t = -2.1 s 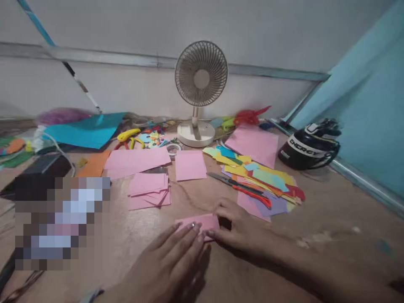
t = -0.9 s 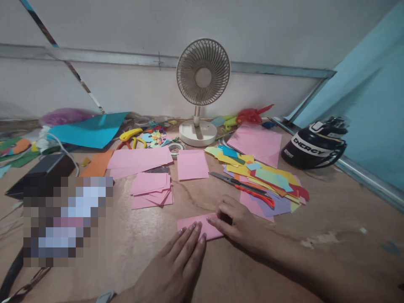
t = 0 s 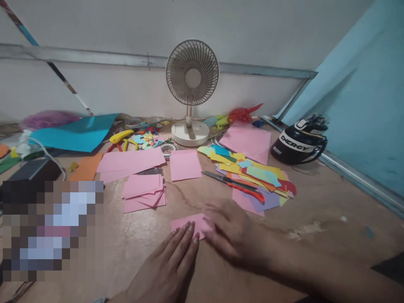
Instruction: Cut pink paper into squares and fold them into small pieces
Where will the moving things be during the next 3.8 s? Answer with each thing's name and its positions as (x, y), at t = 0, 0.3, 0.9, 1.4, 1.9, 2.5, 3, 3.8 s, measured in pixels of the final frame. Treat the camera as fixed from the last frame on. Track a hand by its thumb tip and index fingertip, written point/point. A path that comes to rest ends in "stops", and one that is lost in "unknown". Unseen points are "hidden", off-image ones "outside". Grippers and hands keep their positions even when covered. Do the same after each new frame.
red and black utility knife: (235, 185) (235, 185) (235, 185) (228, 179) (224, 189) (225, 194) (224, 200) (220, 206)
pink paper square: (193, 226) (193, 224) (185, 217) (186, 206) (190, 202) stops
left hand: (202, 300)/(201, 240) (198, 282)/(202, 239) outside/(184, 240) (169, 242)/(186, 221) (185, 247)/(192, 214) (187, 253)/(194, 214) (186, 277)/(195, 216) (186, 275)/(195, 214)
right hand: (206, 231)/(201, 216) outside/(192, 236) (212, 295)/(197, 220) (229, 181)/(228, 175) (232, 193)/(223, 191) (232, 197)/(221, 195) (233, 204)/(220, 202) (222, 211)/(214, 207)

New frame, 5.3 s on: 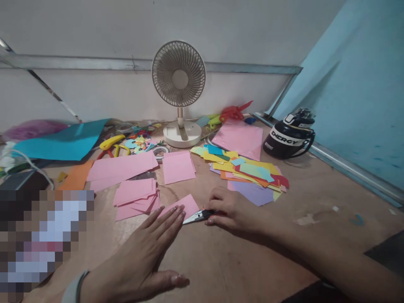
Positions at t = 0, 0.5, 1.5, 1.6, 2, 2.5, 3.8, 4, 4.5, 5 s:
red and black utility knife: (206, 215) (205, 215) (195, 223) (193, 227) (197, 225) (222, 176) (220, 177) (219, 177) (206, 174) (230, 180)
pink paper square: (184, 209) (182, 211) (182, 211) (182, 211) (182, 211) hidden (140, 200) (142, 199) (129, 198) (129, 198)
pink paper square: (179, 167) (179, 167) (179, 167) (179, 167) (179, 167) (179, 167) (179, 167) (179, 167) (179, 167) (176, 203)
left hand: (182, 285)/(188, 217) (161, 227)/(181, 218) (156, 241)/(182, 218) (155, 241)/(182, 218) (170, 244)/(183, 219) unknown
right hand: (207, 222)/(205, 216) (208, 221)/(208, 216) (197, 232)/(196, 226) (197, 236)/(195, 230) (204, 230)/(199, 226) (221, 179)/(219, 175) (219, 181)/(218, 176) (219, 181)/(218, 177) (203, 189)/(200, 167) (183, 239)/(180, 203)

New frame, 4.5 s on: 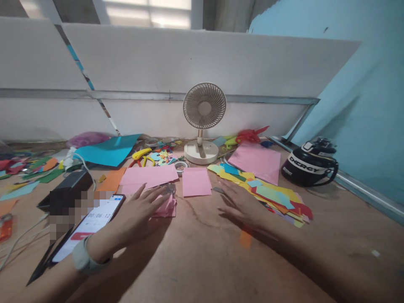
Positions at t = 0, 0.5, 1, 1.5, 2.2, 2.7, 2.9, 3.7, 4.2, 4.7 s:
red and black utility knife: (222, 191) (242, 197) stops
pink paper square: (196, 182) (193, 215) (196, 235) (200, 229) (195, 229) (195, 230) (195, 230) (192, 227) (198, 231) (195, 229)
left hand: (163, 215)/(172, 198) (184, 245)/(195, 224) (186, 254)/(196, 249) (190, 262)/(203, 240) (201, 301)/(205, 242) outside/(202, 244) outside/(202, 242) (212, 295)/(206, 248) outside/(198, 240) outside/(196, 242)
right hand: (219, 205)/(217, 184) (199, 251)/(197, 215) (215, 247)/(209, 250) (203, 230)/(216, 232) (206, 223)/(212, 227) (206, 223)/(211, 226) (206, 223)/(211, 226) (200, 248)/(196, 224) outside/(206, 230) outside/(186, 234)

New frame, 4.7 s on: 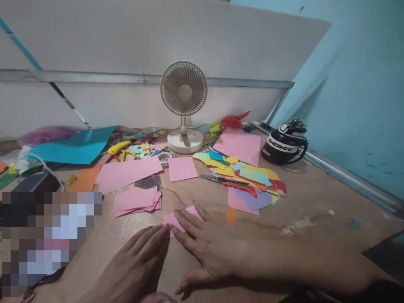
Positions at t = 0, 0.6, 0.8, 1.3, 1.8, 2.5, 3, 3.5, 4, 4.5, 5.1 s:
red and black utility knife: (231, 183) (231, 183) (224, 181) (226, 188) (225, 189) (214, 204) (209, 207) (206, 208) (203, 210) stops
pink paper square: (181, 219) (185, 224) (185, 223) (190, 224) (186, 218) (187, 209) (186, 208) (185, 208) hidden hidden (186, 208)
left hand: outside/(180, 233) (172, 278)/(176, 231) (177, 237)/(178, 214) (190, 239)/(183, 221) (182, 224)/(175, 218) (175, 223)/(194, 210) (184, 264)/(193, 213) (186, 267)/(193, 212) unknown
right hand: (181, 297)/(173, 225) (225, 197)/(221, 184) (223, 186)/(221, 182) (225, 193)/(226, 192) (223, 195)/(215, 191) (218, 207)/(210, 208) (214, 216)/(205, 210) (212, 213)/(204, 211) (212, 217)/(203, 213) (209, 217)/(202, 214) (210, 218)/(203, 217)

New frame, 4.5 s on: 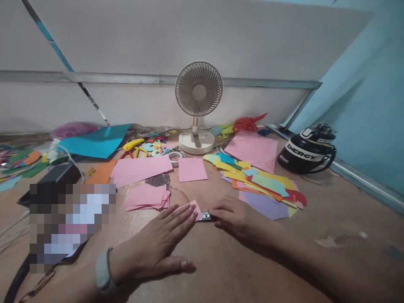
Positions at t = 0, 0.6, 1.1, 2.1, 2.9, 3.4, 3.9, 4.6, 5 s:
red and black utility knife: (209, 216) (209, 218) (211, 218) (212, 212) (211, 213) (209, 215) (207, 218) (201, 220) (197, 222)
pink paper square: hidden (194, 210) (193, 210) (190, 209) (188, 211) (187, 210) (188, 211) (185, 213) (183, 213)
right hand: (217, 221)/(210, 218) (217, 223)/(211, 221) (219, 224)/(212, 219) (220, 215)/(212, 211) (220, 216)/(213, 215) (218, 218)/(211, 218) (217, 221)/(210, 221) (211, 222)/(203, 221) (208, 224)/(200, 224)

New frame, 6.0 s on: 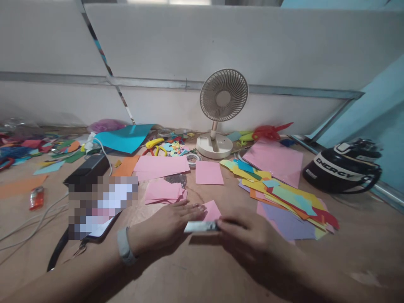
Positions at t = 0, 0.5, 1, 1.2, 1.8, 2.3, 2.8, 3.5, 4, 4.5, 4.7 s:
red and black utility knife: (213, 226) (241, 190) (241, 190) (240, 189) hidden hidden (254, 197) stops
pink paper square: (208, 212) (206, 218) (171, 192) (169, 192) stops
pink paper square: (209, 173) (209, 173) (209, 173) (209, 173) (209, 173) (208, 167) (208, 172) (208, 236) (209, 232) stops
left hand: (193, 227)/(211, 216) (199, 231)/(209, 222) (165, 187)/(176, 191) (166, 201)/(177, 183) (173, 203)/(181, 188) (213, 254)/(224, 244) (212, 255)/(224, 246) (186, 259)/(192, 263) (202, 277)/(221, 261) (200, 272)/(216, 256) (199, 273)/(213, 255)
right hand: (228, 229)/(218, 225) (244, 193)/(240, 190) (241, 193)/(240, 189) (241, 193)/(240, 189) (220, 191)/(219, 183) (212, 178)/(212, 181) (212, 171)/(213, 179) (222, 257)/(220, 261) (213, 232)/(226, 237) (211, 224)/(224, 230) (210, 223)/(223, 230)

